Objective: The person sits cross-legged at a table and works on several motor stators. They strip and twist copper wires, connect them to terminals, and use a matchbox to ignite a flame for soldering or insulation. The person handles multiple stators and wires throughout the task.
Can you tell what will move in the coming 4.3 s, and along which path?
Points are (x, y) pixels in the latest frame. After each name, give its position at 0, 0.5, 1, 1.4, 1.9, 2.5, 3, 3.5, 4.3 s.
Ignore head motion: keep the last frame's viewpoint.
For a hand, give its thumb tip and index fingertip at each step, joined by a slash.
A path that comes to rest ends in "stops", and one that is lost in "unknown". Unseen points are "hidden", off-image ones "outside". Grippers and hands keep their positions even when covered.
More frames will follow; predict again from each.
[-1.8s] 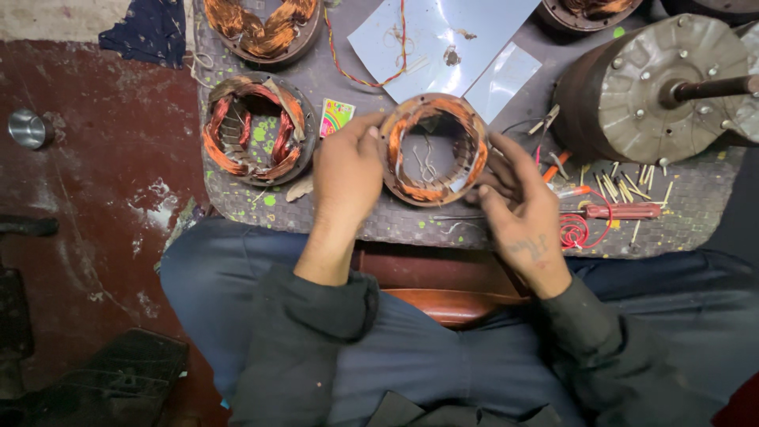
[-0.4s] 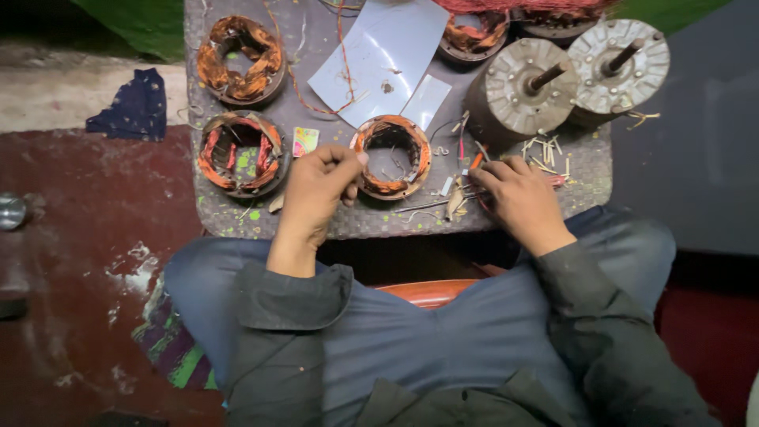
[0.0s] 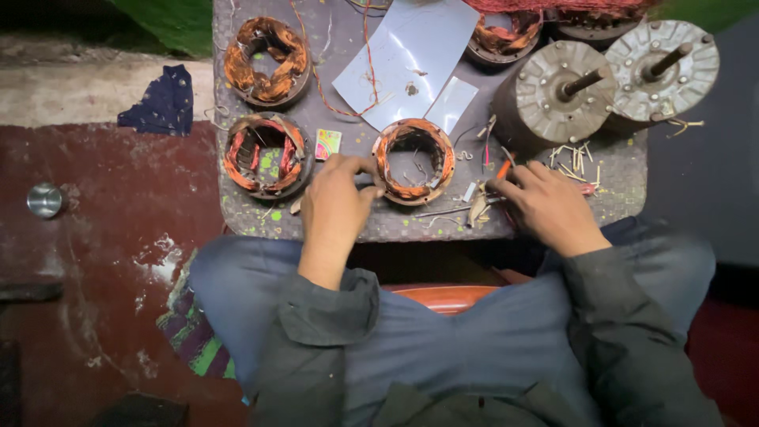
coiled red test lead with orange probes: (504, 173) (519, 187) (529, 159) (565, 143) (571, 138) (570, 157) (572, 219) (554, 176) (397, 93)
left hand: (384, 190)/(371, 177) (390, 186)/(381, 184) (443, 249)/(435, 231) (473, 214)/(465, 203) (476, 193)/(473, 170) (521, 213)/(512, 192) (555, 238)/(562, 215) (518, 208)/(527, 161) (398, 104)/(372, 70)
right hand: (513, 209)/(494, 180) (545, 188)/(535, 171) (591, 172)/(612, 156) (636, 181)/(648, 154) (592, 172)/(600, 154) (657, 204)/(649, 177) (653, 158)/(625, 152) (531, 193)/(529, 177) (567, 166)/(569, 158)

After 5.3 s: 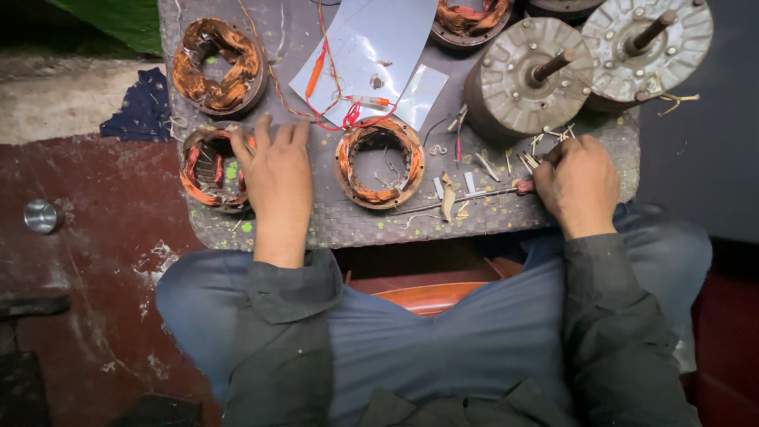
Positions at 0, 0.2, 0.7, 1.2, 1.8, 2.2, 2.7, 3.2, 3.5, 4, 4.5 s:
colorful matchbox: hidden (301, 151) (353, 203) (396, 245) (400, 238) (402, 241) (424, 233) (429, 228) (435, 234) (415, 239) (308, 195)
wooden matchstick: hidden hidden hidden hidden hidden hidden (506, 199) (467, 238) (483, 241) (503, 206) (420, 210)
left hand: (299, 143)/(299, 126) (295, 152)/(297, 127) (347, 208)/(336, 172) (389, 211)/(405, 214) (398, 210)/(409, 210) (399, 217)/(409, 219) (416, 231)/(428, 210) (412, 232)/(423, 209) (428, 248)/(428, 229) (413, 248)/(398, 225) (287, 218)/(284, 203)
right hand: (544, 167)/(553, 163) (544, 162)/(556, 156) (547, 149)/(562, 149) (532, 158)/(538, 150) (519, 158)/(524, 151) (512, 164)/(509, 152) (499, 200)/(491, 186) (479, 244)/(484, 224) (492, 249)/(513, 228) (501, 211)/(510, 196) (433, 211)/(432, 200)

